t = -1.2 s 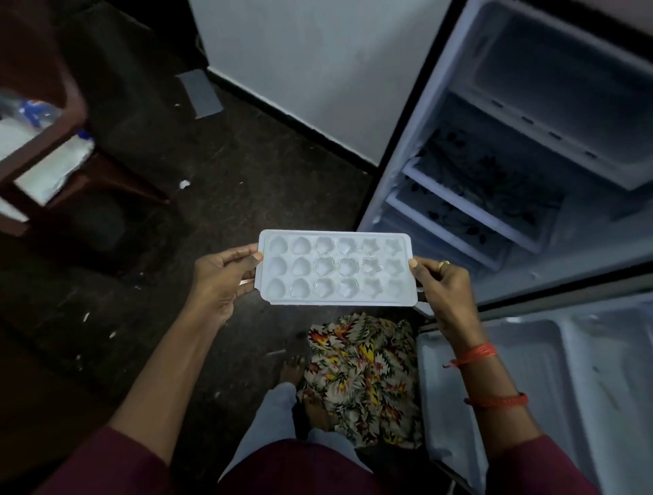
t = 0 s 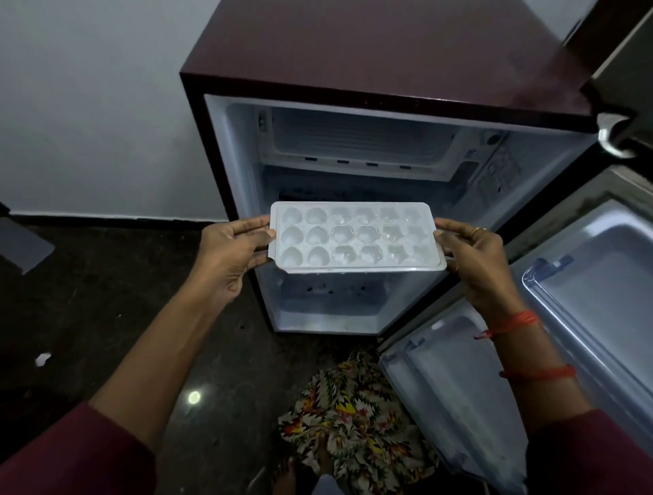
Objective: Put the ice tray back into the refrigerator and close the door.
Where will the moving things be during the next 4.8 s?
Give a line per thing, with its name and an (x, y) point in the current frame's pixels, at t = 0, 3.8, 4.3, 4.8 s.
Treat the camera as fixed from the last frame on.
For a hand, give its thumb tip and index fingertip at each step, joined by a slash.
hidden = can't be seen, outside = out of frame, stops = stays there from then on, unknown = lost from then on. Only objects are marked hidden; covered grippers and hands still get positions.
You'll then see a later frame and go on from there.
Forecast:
white ice cube tray: (356, 237) hidden hidden (363, 117)

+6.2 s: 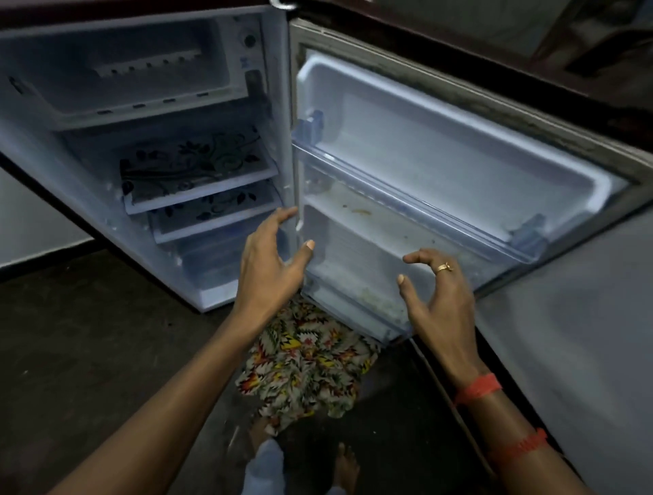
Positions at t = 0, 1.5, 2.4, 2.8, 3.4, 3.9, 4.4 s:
maroon refrigerator door: (418, 204) (482, 209) (574, 309) (456, 288) (322, 284) (197, 241) (132, 175)
left hand: (311, 238)/(296, 206) outside outside/(627, 271) (556, 330)/(532, 313) (262, 370)/(267, 337) outside/(4, 275) outside
right hand: (402, 277)/(407, 261) (620, 267)/(600, 253) (549, 289)/(515, 281) (507, 315)/(445, 308) (334, 332)/(327, 381) (153, 337)/(169, 355) (18, 268)/(45, 302)

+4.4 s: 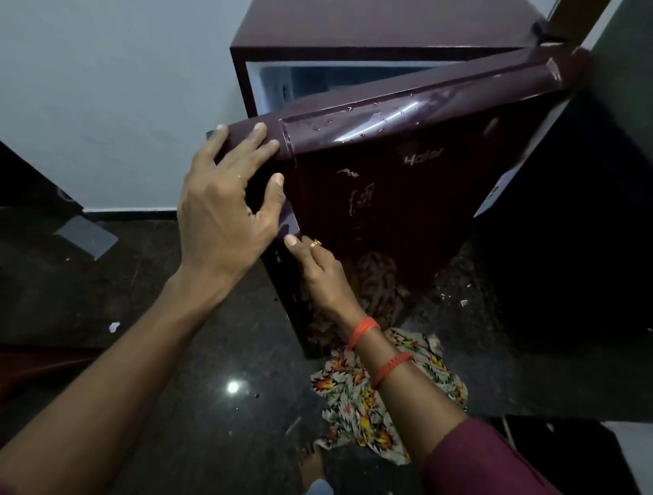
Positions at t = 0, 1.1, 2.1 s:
maroon refrigerator door: (398, 194) (388, 150) (378, 153)
left hand: (274, 175)/(266, 138) (257, 120)/(259, 72) (265, 133)/(251, 65)
right hand: (287, 236)/(290, 266) (268, 139)/(278, 137) (317, 130)/(322, 63)

